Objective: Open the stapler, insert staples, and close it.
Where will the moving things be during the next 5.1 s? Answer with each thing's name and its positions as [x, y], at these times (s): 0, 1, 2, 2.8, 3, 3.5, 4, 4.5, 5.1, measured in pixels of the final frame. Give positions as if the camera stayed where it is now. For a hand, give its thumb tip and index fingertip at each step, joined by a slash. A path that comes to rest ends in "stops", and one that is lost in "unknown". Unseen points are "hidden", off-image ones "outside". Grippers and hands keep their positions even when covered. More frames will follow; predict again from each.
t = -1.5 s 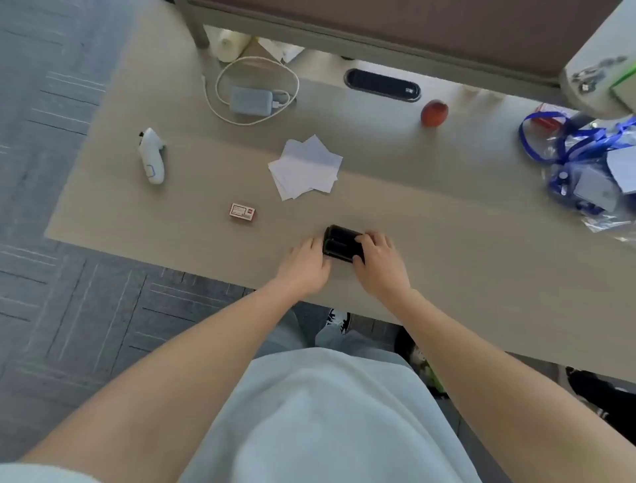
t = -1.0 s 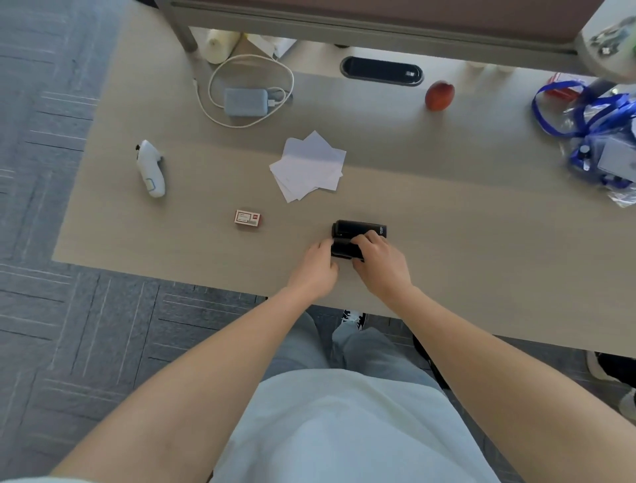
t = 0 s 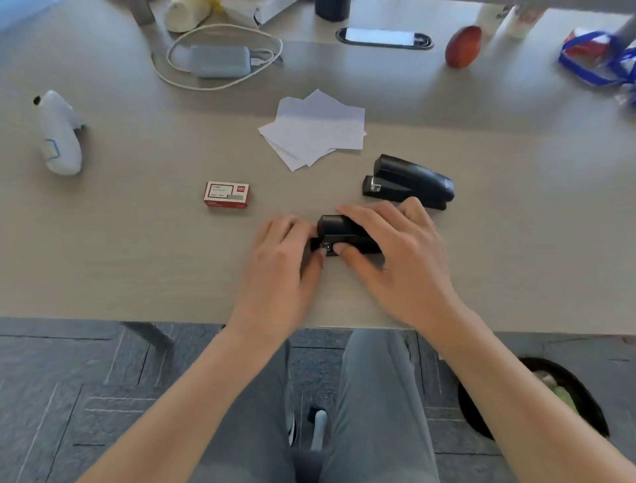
black stapler: [353, 235] [356, 278] [374, 256] stops
red and white staple box: [227, 194] [227, 194] [227, 194] [230, 214] [230, 223] [245, 226] [242, 225] [250, 223] [230, 221]
strip of staples: hidden hidden hidden hidden hidden hidden [239, 227] [242, 215] [350, 203]
left hand: [316, 249]/[314, 243] [308, 260]/[309, 244] [215, 226]/[204, 210] [205, 206]/[211, 197] [208, 226]/[209, 191] [222, 237]/[230, 212] [222, 235]/[229, 213] [221, 236]/[229, 211] [302, 269]/[290, 225]
right hand: [342, 240]/[346, 209] [389, 233]/[397, 212] [283, 218]/[287, 211] [240, 228]/[238, 208] [240, 241]/[239, 219] [251, 241]/[253, 216] [241, 228]/[243, 228] [249, 214]/[250, 217] [366, 205]/[343, 194]

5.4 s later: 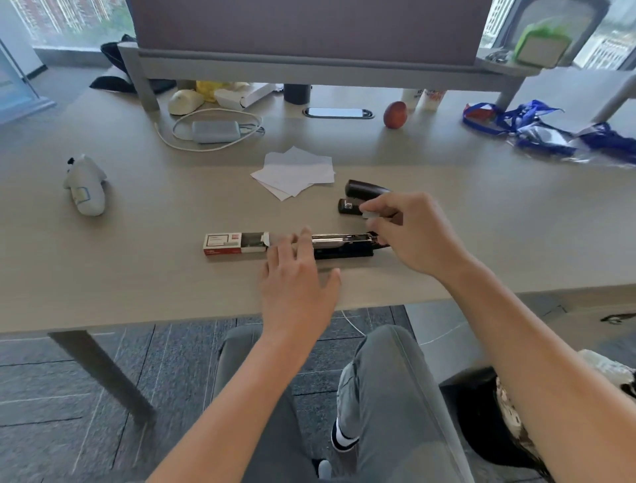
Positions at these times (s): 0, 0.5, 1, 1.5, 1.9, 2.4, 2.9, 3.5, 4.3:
black stapler: [353, 245] [354, 242] [353, 243] [353, 245] [352, 244] [351, 244] [345, 246] [337, 247] [376, 243]
strip of staples: [369, 214] [371, 231] [367, 234] [366, 236] [366, 234] [366, 237] [352, 237] [328, 239] [339, 238]
left hand: [335, 266]/[304, 226] [331, 266]/[300, 233] [330, 266]/[298, 235] [329, 265]/[298, 235] [329, 266]/[298, 235] [331, 267]/[298, 234] [332, 271]/[300, 240] [323, 273]/[300, 243] [323, 274]/[312, 237]
right hand: [370, 220]/[360, 209] [374, 233]/[366, 227] [368, 237]/[358, 232] [369, 235]/[359, 232] [370, 234]/[361, 232] [371, 237]/[363, 230] [370, 239]/[351, 232] [349, 232]/[329, 236] [413, 237]/[409, 242]

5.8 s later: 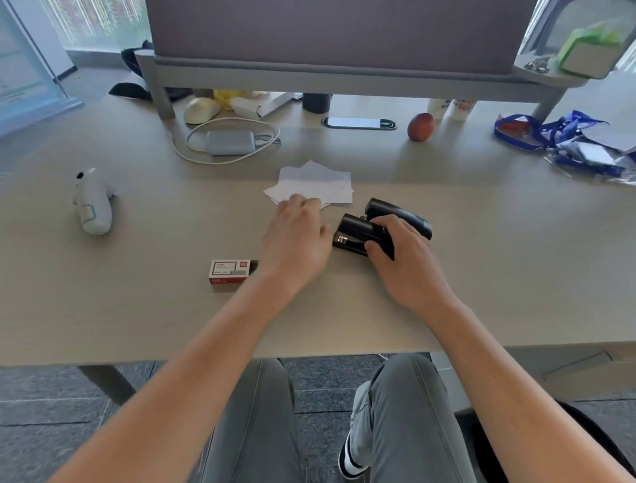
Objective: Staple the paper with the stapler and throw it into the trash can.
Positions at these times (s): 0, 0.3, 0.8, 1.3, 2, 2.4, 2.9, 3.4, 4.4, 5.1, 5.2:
black stapler: [365, 236] [365, 224] [369, 225] [372, 225] [399, 272] [396, 282] [393, 289] [397, 289] [402, 260] [418, 272] [418, 272]
white paper sheet: [313, 184] [314, 183] [323, 185] [326, 190] [341, 198] [350, 224] [351, 236] [356, 236] [348, 224] [397, 246] [404, 251]
left hand: [320, 222]/[314, 205] [321, 210]/[307, 196] [308, 196]/[307, 204] [297, 209]/[299, 213] [308, 221]/[314, 197] [316, 238]/[327, 221] [317, 249]/[327, 232] [336, 259]/[345, 252] [317, 248]/[326, 242] [352, 254]/[364, 261] [357, 255]/[369, 263]
right hand: [370, 241]/[372, 223] [372, 230]/[375, 214] [372, 233]/[376, 218] [365, 241]/[375, 234] [402, 241]/[382, 266] [389, 251]/[369, 267] [384, 248]/[367, 271] [387, 247]/[374, 273] [398, 269]/[403, 236] [455, 242]/[444, 249] [463, 247]/[451, 253]

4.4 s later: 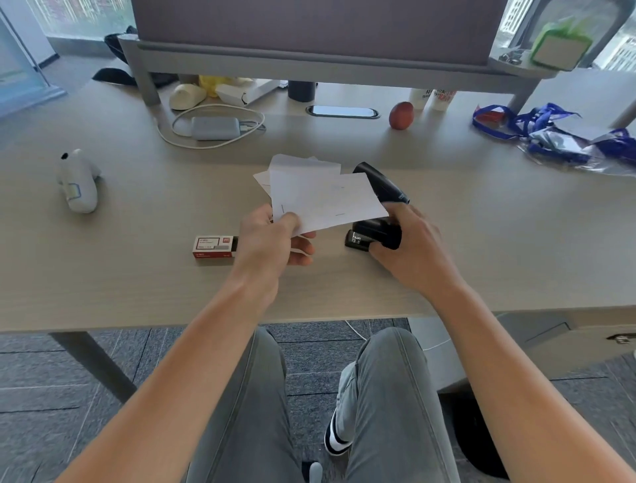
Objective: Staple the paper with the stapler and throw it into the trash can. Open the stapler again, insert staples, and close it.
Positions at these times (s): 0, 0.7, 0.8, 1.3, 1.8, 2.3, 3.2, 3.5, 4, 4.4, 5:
black stapler: [376, 235] [390, 246] [390, 246] [390, 246] [390, 246] [390, 246] [390, 246] [390, 246] [390, 246] [381, 232] [436, 199]
white paper sheet: [326, 201] [370, 221] [376, 225] [498, 269] outside outside [545, 417] [545, 417] hidden hidden hidden
left hand: [294, 222]/[303, 216] [325, 225]/[337, 231] [330, 226]/[341, 233] [445, 268]/[443, 236] outside [604, 417]/[587, 398] [552, 440]/[524, 414] [555, 413]/[530, 376] [428, 297]/[406, 273] [373, 243]/[354, 233] [383, 201]/[383, 152]
right hand: [373, 244]/[378, 214] [421, 215]/[412, 221] [427, 218]/[417, 225] [562, 300]/[559, 276] outside outside [583, 448]/[578, 443] [614, 395]/[606, 392] [437, 270]/[436, 253] [385, 244]/[385, 223] [440, 207]/[444, 191]

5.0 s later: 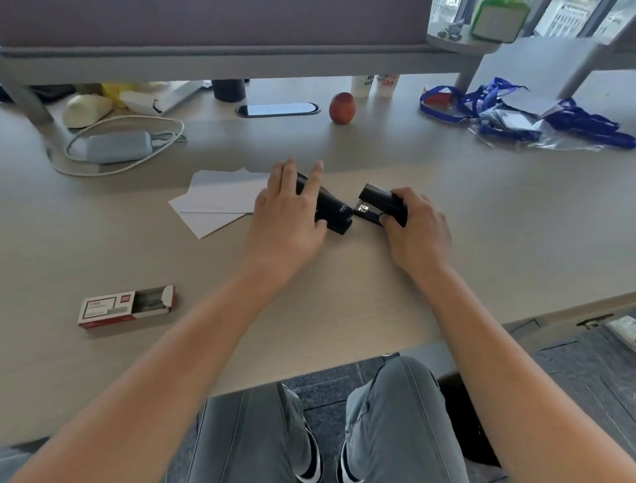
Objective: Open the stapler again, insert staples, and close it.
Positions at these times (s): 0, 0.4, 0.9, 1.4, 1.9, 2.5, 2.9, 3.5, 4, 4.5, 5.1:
black stapler: [384, 205] [359, 191] [365, 194] stops
black stapler: [325, 206] [325, 211] [303, 266] [274, 286] [279, 279] [323, 280] [315, 290] stops
red and white staple box: [126, 306] [126, 306] [126, 306] [126, 306] [126, 306] [126, 306] [126, 306] [145, 301] [153, 298] [153, 295] [161, 293]
left hand: [321, 218]/[313, 161] [304, 213]/[311, 183] [264, 282]/[258, 240] [251, 325]/[236, 278] [249, 333]/[232, 295] [252, 330]/[234, 290] [252, 332]/[228, 294] [127, 335]/[114, 310] [139, 337]/[120, 294] [137, 337]/[120, 294] [138, 338]/[114, 292]
right hand: [388, 215]/[391, 195] [374, 207]/[363, 174] [323, 277]/[308, 250] [279, 299]/[269, 261] [274, 285]/[282, 258] [361, 260]/[349, 273] [325, 288]/[317, 315] [177, 291]/[170, 282] [152, 295]/[147, 296] [143, 296]/[148, 295] [144, 286]/[143, 290]

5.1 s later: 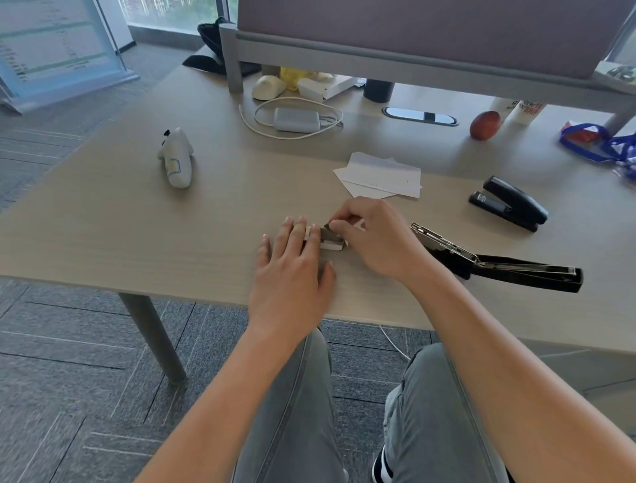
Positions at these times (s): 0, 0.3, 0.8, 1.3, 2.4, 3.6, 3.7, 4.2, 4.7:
black stapler: [482, 265] [482, 265] [460, 259] [471, 264] [468, 264] [465, 263] [464, 262] [468, 263] [459, 261]
strip of staples: [329, 227] [351, 215] [459, 228] [483, 238] [480, 255] [466, 255] [467, 256] [470, 256] [453, 252]
left hand: [326, 261]/[311, 223] [324, 261]/[313, 218] [417, 269]/[410, 220] [444, 277]/[433, 235] [440, 284]/[414, 237] [445, 292]/[416, 235] [445, 291]/[417, 235] [444, 291]/[404, 244] [442, 291]/[403, 246]
right hand: [336, 224]/[332, 227] [360, 210]/[350, 209] [459, 231]/[457, 220] [481, 245]/[477, 229] [484, 257]/[475, 246] [480, 254]/[468, 248] [481, 255]/[467, 248] [500, 265]/[485, 256] [490, 269]/[466, 257]

